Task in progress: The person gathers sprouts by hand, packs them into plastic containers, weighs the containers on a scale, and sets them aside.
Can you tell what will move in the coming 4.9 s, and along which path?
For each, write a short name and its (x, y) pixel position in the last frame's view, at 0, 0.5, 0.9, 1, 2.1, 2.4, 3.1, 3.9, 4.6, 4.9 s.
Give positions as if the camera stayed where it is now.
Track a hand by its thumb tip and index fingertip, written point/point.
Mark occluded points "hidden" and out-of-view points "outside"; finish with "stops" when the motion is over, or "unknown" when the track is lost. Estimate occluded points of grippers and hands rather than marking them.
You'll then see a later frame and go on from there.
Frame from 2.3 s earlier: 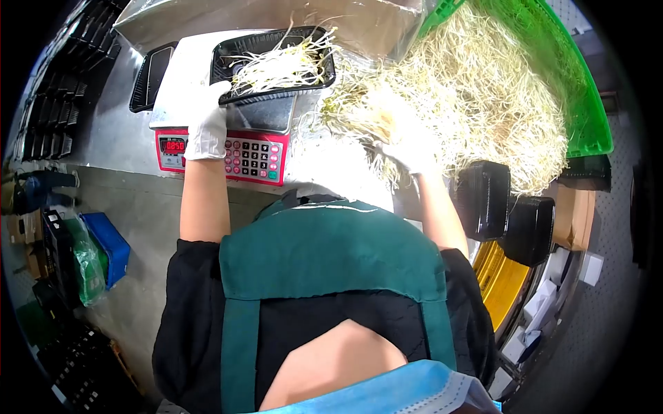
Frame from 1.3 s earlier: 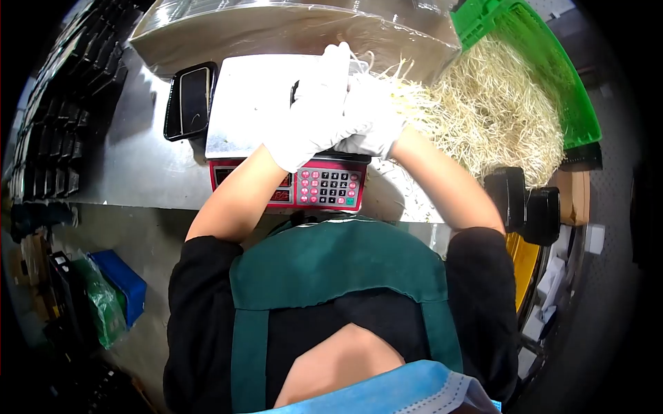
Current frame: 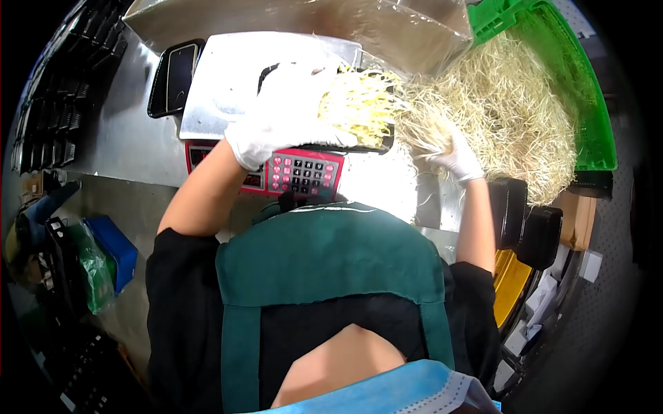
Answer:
black plastic container: (326, 108) (334, 108) (329, 106) (330, 109) (313, 105) (305, 106) (301, 103) (287, 87) (287, 96) (287, 96)
clear plastic lid: hidden hidden hidden hidden hidden hidden hidden hidden outside (237, 87)
bunch of bean sprouts: (350, 106) (335, 105) (341, 101) (353, 107) (333, 105) (307, 105) (308, 104) (306, 84) (284, 96) (284, 96)
left hand: (347, 140)/(339, 65) (165, 74)/(163, 56) (334, 97)/(319, 40) (354, 130)/(341, 66) (331, 121)/(324, 69) (255, 88)/(250, 47) (324, 125)/(326, 79) (314, 116)/(301, 52) (163, 129)/(142, 103) (219, 87)/(234, 60)
right hand: (428, 158)/(446, 120) (415, 129)/(438, 91) (324, 133)/(303, 66) (363, 140)/(337, 80) (546, 187)/(551, 177) (529, 205)/(536, 196) (315, 95)/(322, 82) outside outside (342, 67)/(345, 19)

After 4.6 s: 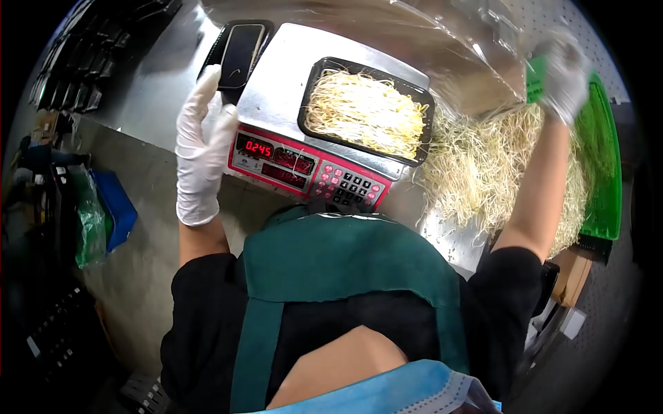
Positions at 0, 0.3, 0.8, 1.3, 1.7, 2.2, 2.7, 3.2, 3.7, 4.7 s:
black plastic container: (366, 112) (366, 112) (364, 114) (358, 108) (349, 112) (230, 86) (140, 36) stops
black plastic container: hidden hidden hidden hidden hidden hidden hidden (505, 256) (469, 203) (461, 187)
clear plastic lid: (508, 57) (369, 107) (365, 111) (356, 100) (348, 114) (191, 91) (125, 37) hidden hidden hidden
bunch of bean sprouts: (366, 112) (366, 112) (364, 115) (362, 108) (349, 115) (202, 93) (125, 38) hidden hidden hidden
bunch of bean sprouts: hidden hidden hidden hidden hidden hidden hidden hidden (459, 196) (451, 182)
left hand: (232, 108)/(214, 72) (324, 90)/(347, 69) (325, 46)/(327, 33) (353, 76)/(358, 47) (284, 19)/(291, 4) (181, 126)/(195, 113) (157, 55)/(160, 56) (286, 93)/(285, 64) (488, 210)/(472, 175) (449, 195)/(458, 172)
right hand: (554, 42)/(554, 36) (457, 125)/(468, 80) (420, 94)/(416, 94) (387, 92)/(402, 54) (387, 111)/(404, 89) (361, 143)/(365, 117) (443, 153)/(454, 130) (501, 271)/(500, 281) (464, 248)/(474, 231) (466, 208)/(485, 168)

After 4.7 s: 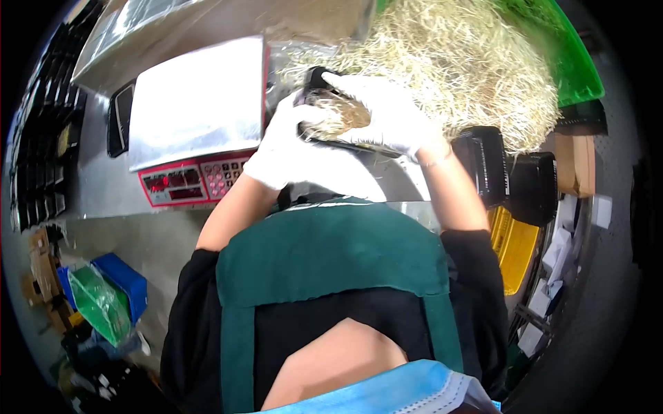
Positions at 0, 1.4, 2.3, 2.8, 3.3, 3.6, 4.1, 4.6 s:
black plastic container: (354, 114) (212, 98) (224, 99) stops
bunch of bean sprouts: (338, 114) (226, 99) stops
left hand: (320, 129)/(323, 100) (159, 133)/(163, 123) (328, 119)/(334, 83) (343, 106)/(338, 86) (328, 134)/(324, 125) (346, 137)/(356, 114) (315, 144)/(312, 130) (182, 131)/(171, 110)
right hand: (345, 131)/(332, 75) (435, 33)/outside (355, 157)/(364, 96) (428, 95)/(407, 67) (413, 85)/(424, 53) (378, 105)/(373, 70) (336, 131)/(357, 80) (363, 104)/(366, 66)

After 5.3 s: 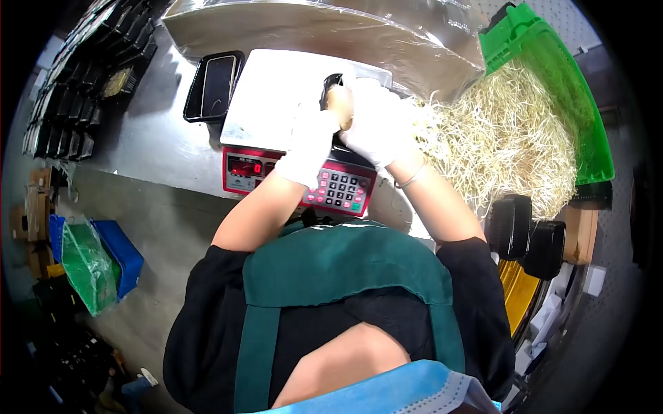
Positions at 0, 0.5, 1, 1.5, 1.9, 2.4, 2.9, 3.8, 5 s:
black plastic container: (368, 119) (357, 121) (362, 123) (360, 123) (360, 123) (356, 123) stops
clear plastic lid: hidden hidden hidden hidden hidden hidden hidden (458, 34) (416, 6)
bunch of bean sprouts: (347, 107) (379, 123) (382, 124) (365, 123) (365, 123) (360, 121) (375, 128) (356, 126) (356, 126)
left hand: (336, 108)/(330, 93) (379, 141)/(372, 78) (379, 140)/(370, 102) (346, 129)/(341, 99) (261, 102)/(262, 84) (364, 137)/(363, 105) (376, 146)/(363, 76) (261, 119)/(245, 89) (379, 32)/outside
right hand: (341, 115)/(348, 81) (398, 137)/(395, 97) (426, 131)/(410, 96) (391, 198)/(393, 164) (451, 118)/(455, 95) (363, 110)/(369, 108) (425, 17)/(434, 12) (477, 32)/(479, 28) (461, 7)/(471, 4)

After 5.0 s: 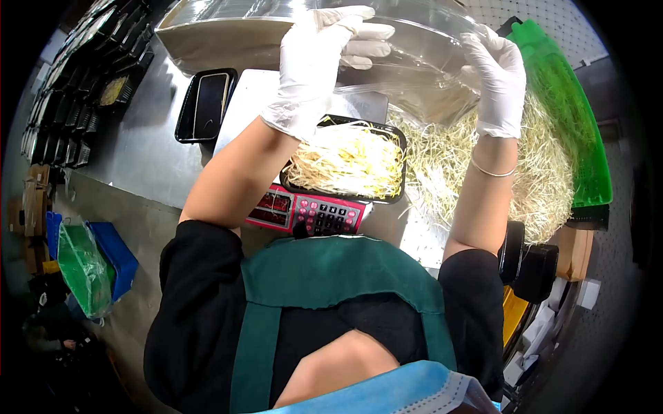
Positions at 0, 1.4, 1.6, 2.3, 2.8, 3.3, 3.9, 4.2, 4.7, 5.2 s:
black plastic container: (344, 159) (344, 159) (344, 159) (344, 159) (345, 160) (329, 151) (330, 156) (325, 139) (106, 94) hidden
clear plastic lid: (414, 41) (375, 36) (365, 22) (358, 169) (345, 159) (329, 149) (330, 154) (324, 137) (105, 93) hidden
bunch of bean sprouts: (345, 160) (345, 160) (345, 160) (345, 160) (345, 161) (327, 152) (331, 156) (325, 139) (104, 94) hidden
left hand: (370, 73)/(381, 23) (325, 15)/(331, 6) outside (324, 144)/(333, 133) (304, 114)/(303, 104) (296, 105)/(290, 77) (239, 169)/(265, 169) (350, 170)/(358, 174) (107, 99)/(110, 101) (214, 90)/(210, 55)
right hand: (466, 36)/(478, 30) (410, 33)/(422, 4) (438, 6)/(429, 5) (430, 152)/(432, 135) (390, 129)/(385, 135) (353, 131)/(372, 94) (451, 163)/(464, 144) (387, 166)/(387, 148) (370, 158)/(375, 143) (500, 259)/(524, 264)

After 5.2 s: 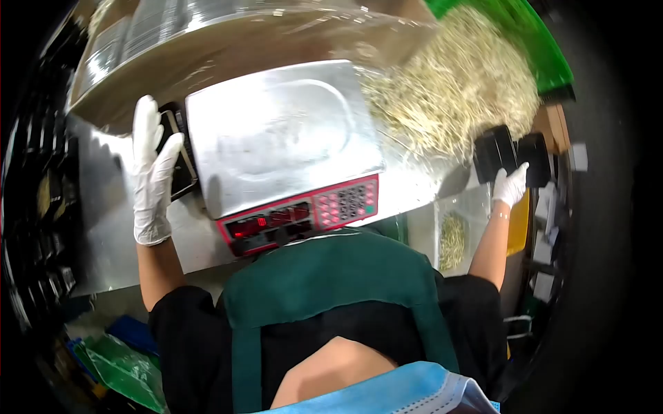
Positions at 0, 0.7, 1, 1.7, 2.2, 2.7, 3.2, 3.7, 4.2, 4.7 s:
black plastic container: (495, 153) (478, 133) (360, 104) (333, 113) stops
bunch of bean sprouts: hidden hidden hidden (463, 37) (419, 123) (438, 126) (441, 140) (440, 145) (438, 145) (442, 116)
left hand: (174, 135)/(147, 100) (482, 141)/(456, 115) (377, 112)/(361, 102) (421, 132)/(423, 116) (431, 139)/(421, 106) (415, 132)/(424, 98) (429, 153)/(426, 119) (426, 154)/(435, 132) (426, 136)/(422, 108) (429, 115)/(418, 93)
right hand: (503, 164)/(525, 161) (493, 163)/(492, 154) (456, 75)/(471, 40) (456, 45)/(465, 29) (421, 138)/(415, 111) (467, 99)/(454, 90) (420, 86)/(428, 51) (436, 118)/(430, 86) (448, 161)/(443, 132) (457, 123)/(457, 99)

